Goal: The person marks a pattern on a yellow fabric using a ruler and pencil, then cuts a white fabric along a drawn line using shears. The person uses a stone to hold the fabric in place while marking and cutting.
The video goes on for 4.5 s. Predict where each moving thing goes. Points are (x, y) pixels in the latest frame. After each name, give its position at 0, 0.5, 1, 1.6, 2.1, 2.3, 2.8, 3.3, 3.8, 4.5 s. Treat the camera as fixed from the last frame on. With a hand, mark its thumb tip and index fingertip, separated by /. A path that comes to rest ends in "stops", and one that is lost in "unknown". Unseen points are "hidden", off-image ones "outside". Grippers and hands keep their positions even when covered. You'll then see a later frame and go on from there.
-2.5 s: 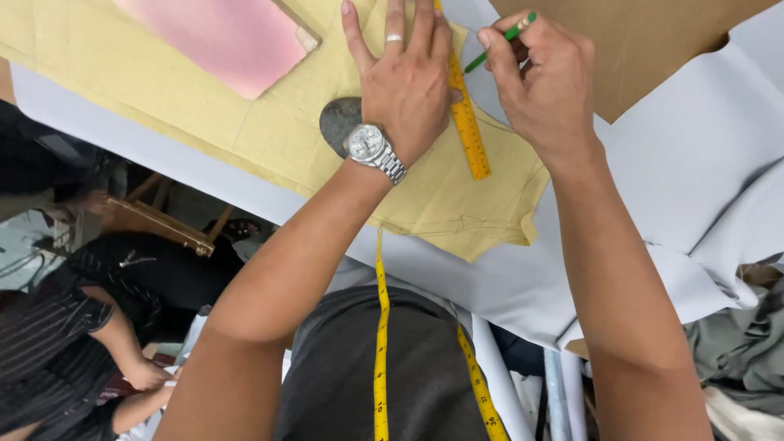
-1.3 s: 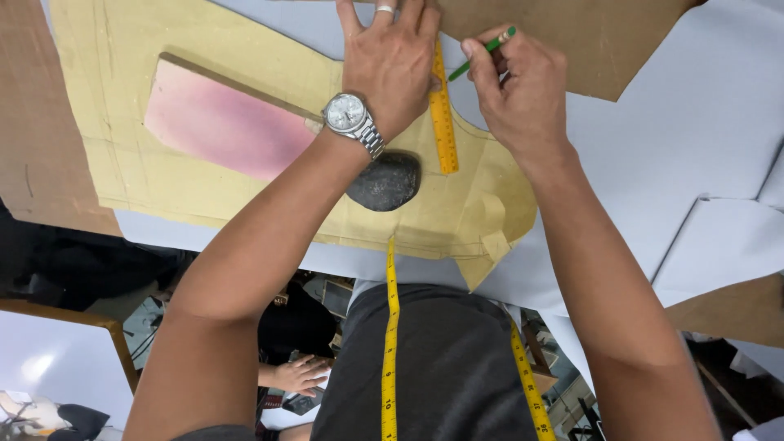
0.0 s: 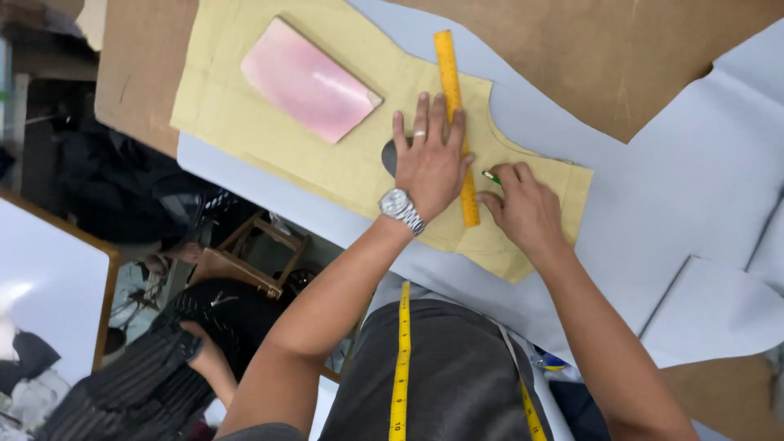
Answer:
green pencil: (491, 178) (649, 234) (642, 318) (433, 153) (476, 202) (494, 213) (441, 205) (459, 212) (460, 153) (442, 139)
yellow-orange ruler: (457, 129) (450, 134) (450, 134) (450, 134) (450, 134) (450, 134) (450, 134) (450, 134) (446, 126) (415, 111)
dark gray stone: (394, 157) (394, 157) (394, 157) (412, 161) (456, 204) (475, 216) (425, 213) (429, 223) stops
pink rectangular slab: (310, 80) (310, 80) (310, 80) (310, 80) (310, 80) (310, 80) (310, 80) (310, 80) (307, 79) (304, 129)
yellow garment pattern sheet: (374, 129) (408, 183) (395, 172) (375, 120) stops
left hand: (469, 159)/(460, 114) (511, 257)/(517, 224) (491, 247)/(489, 227) (391, 178)/(387, 138) (397, 199)/(402, 160) (398, 198)/(404, 159) (386, 182)/(403, 160) (374, 181)/(397, 156) (319, 140)/(360, 78) (317, 172)/(350, 119)
right hand: (485, 197)/(494, 176) (619, 231)/(629, 225) (616, 314)/(617, 306) (416, 198)/(433, 140) (456, 236)/(472, 182) (469, 253)/(495, 194) (417, 247)/(440, 194) (425, 240)/(456, 199) (446, 172)/(461, 153) (438, 142)/(434, 123)

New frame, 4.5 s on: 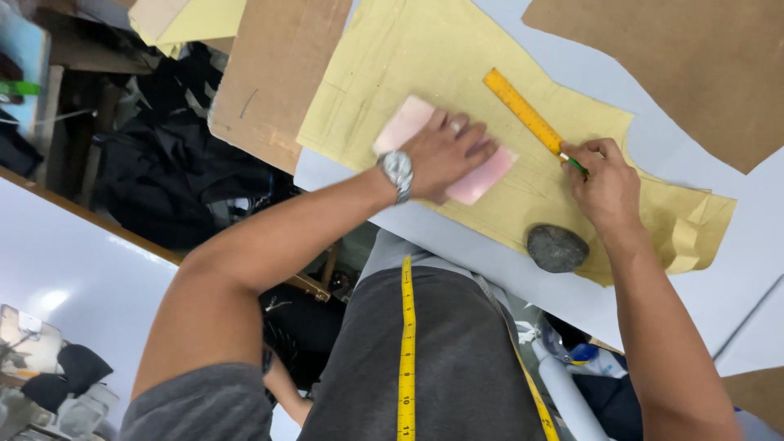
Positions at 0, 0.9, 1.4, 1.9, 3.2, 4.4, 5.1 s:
green pencil: (573, 163) (570, 36) outside (555, 12) (520, 24) (556, 61) (534, 64)
yellow-orange ruler: (548, 135) (491, 130) (434, 125) (503, 151) stops
pink rectangular slab: (443, 151) (387, 181) stops
yellow garment pattern sheet: (508, 153) (508, 153) (508, 153) (508, 153) (495, 115) (496, 118) (507, 122)
left hand: (446, 192)/(495, 143) (506, 142)/(471, 111) (456, 129)/(400, 101) (445, 108)/(387, 82) (450, 116)/(382, 84) (447, 112)/(408, 121) (517, 148)/(449, 112)
right hand: (568, 165)/(565, 147) (572, 53)/(573, 58) outside (568, 11)/(571, 1) (519, 21)/(521, 17) (539, 65)/(564, 72) (524, 66)/(555, 68)

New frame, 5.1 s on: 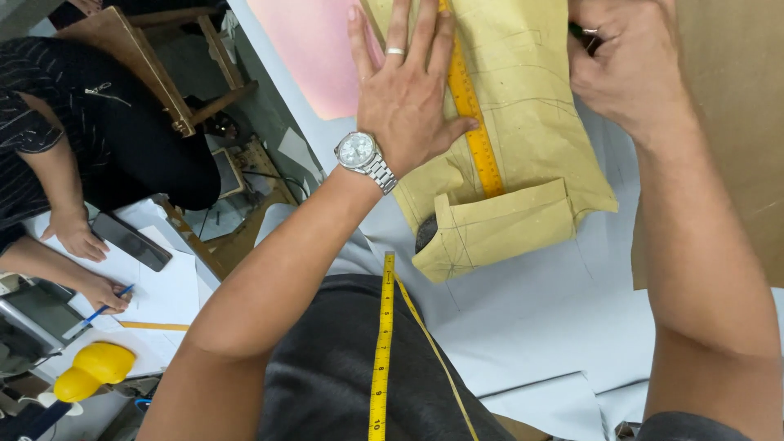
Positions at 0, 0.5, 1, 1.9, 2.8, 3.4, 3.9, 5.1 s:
green pencil: (581, 32) (604, 166) (633, 158) (589, 150) (588, 158) (595, 143) (589, 148) (603, 297)
yellow-orange ruler: (462, 88) (462, 88) (462, 88) (462, 88) (462, 88) (462, 88) (462, 88) (475, 156)
yellow garment pattern sheet: (496, 86) (495, 97) (498, 111) (500, 137) (501, 150) (506, 161) (510, 171) (492, 159)
left hand: (483, 123)/(448, 10) (481, 122)/(445, 17) (509, 248)/(515, 202) (490, 186)/(465, 96) (501, 232)/(498, 206) (493, 185)/(468, 106) (495, 194)/(466, 107) (467, 162)/(484, 142)
right hand: (569, 26)/(597, 57) (592, 162)/(575, 160) (604, 143)/(591, 137) (561, 145)/(550, 136) (550, 159)/(553, 136) (557, 138)/(558, 123) (552, 136)/(550, 134) (596, 309)/(614, 321)

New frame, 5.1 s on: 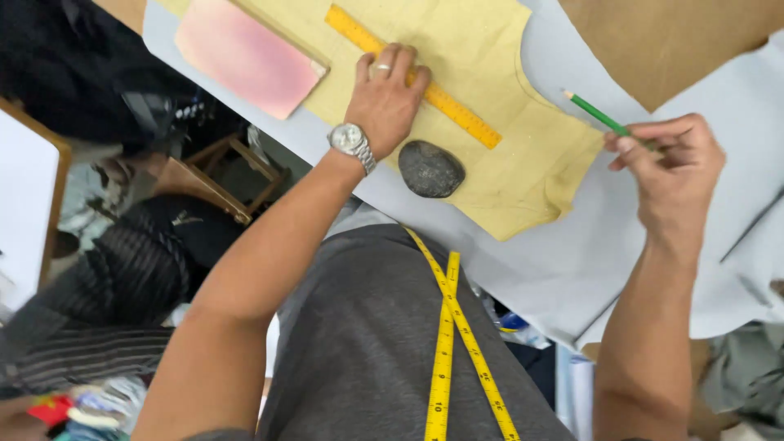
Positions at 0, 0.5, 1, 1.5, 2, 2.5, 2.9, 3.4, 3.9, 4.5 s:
green pencil: (610, 123) (488, 181) (500, 180) (504, 186) (544, 241) (532, 213) (521, 190) (506, 158) (506, 166) (506, 182)
yellow-orange ruler: (413, 76) (421, 77) (421, 77) (456, 69) (449, 117) (458, 126) (455, 127) (455, 127) (458, 125) (458, 114)
dark gray stone: (431, 169) (436, 170) (369, 125) (358, 116) stops
yellow garment pattern sheet: (398, 74) (398, 74) (398, 74) (398, 74) (398, 74) (393, 58) (388, 50) (374, 46) (382, 56) (376, 29)
left hand: (417, 90)/(417, 64) (418, 194)/(457, 151) (369, 151)/(399, 113) (452, 66)/(461, 62) (434, 143)/(479, 95) (440, 154)/(484, 96) (441, 156)/(486, 99) (439, 149)/(478, 100) (443, 135)/(481, 99) (482, 132)/(499, 101)
right hand: (612, 139)/(637, 138) (487, 193)/(498, 179) (493, 199)/(506, 183) (491, 198)/(508, 183) (537, 256)/(548, 244) (508, 214)/(514, 200) (487, 192)/(486, 181) (512, 168)/(508, 153) (513, 182)/(501, 161) (495, 209)/(496, 191)

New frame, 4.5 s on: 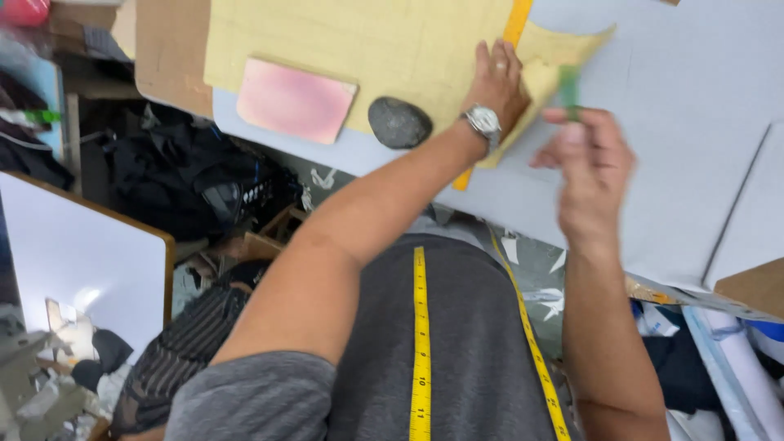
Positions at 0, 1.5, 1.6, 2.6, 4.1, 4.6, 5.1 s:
green pencil: (570, 96) (569, 32) outside hidden hidden hidden hidden
yellow-orange ruler: (492, 91) (410, 84) (409, 82) (407, 70) stops
yellow garment pattern sheet: (398, 43) (411, 31) stops
left hand: (522, 97)/(528, 65) (435, 98)/(383, 68) (438, 97)/(382, 69) (455, 52)/(379, 37) (449, 68)/(377, 56) stops
right hand: (569, 123)/(562, 113) (579, 35)/(574, 43) outside outside outside outside outside

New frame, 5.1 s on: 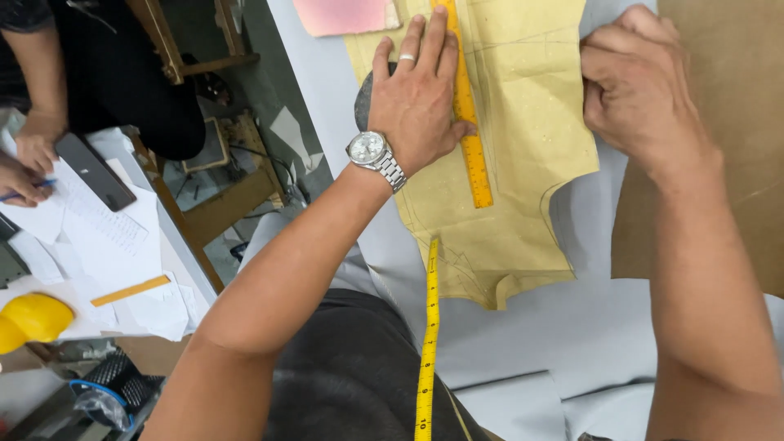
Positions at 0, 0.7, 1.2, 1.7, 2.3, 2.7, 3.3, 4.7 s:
green pencil: hidden (532, 240) (586, 96) outside outside outside outside hidden
yellow garment pattern sheet: (490, 80) (418, 122) (418, 11) outside outside outside outside (486, 84)
left hand: (474, 131)/(452, 35) (379, 68)/outside (470, 41)/outside outside outside outside outside (338, 128)/(401, 114)
right hand: (607, 67)/(594, 88) (532, 256)/(540, 238) (588, 121)/(602, 98) outside outside outside outside (371, 218)/(393, 196)

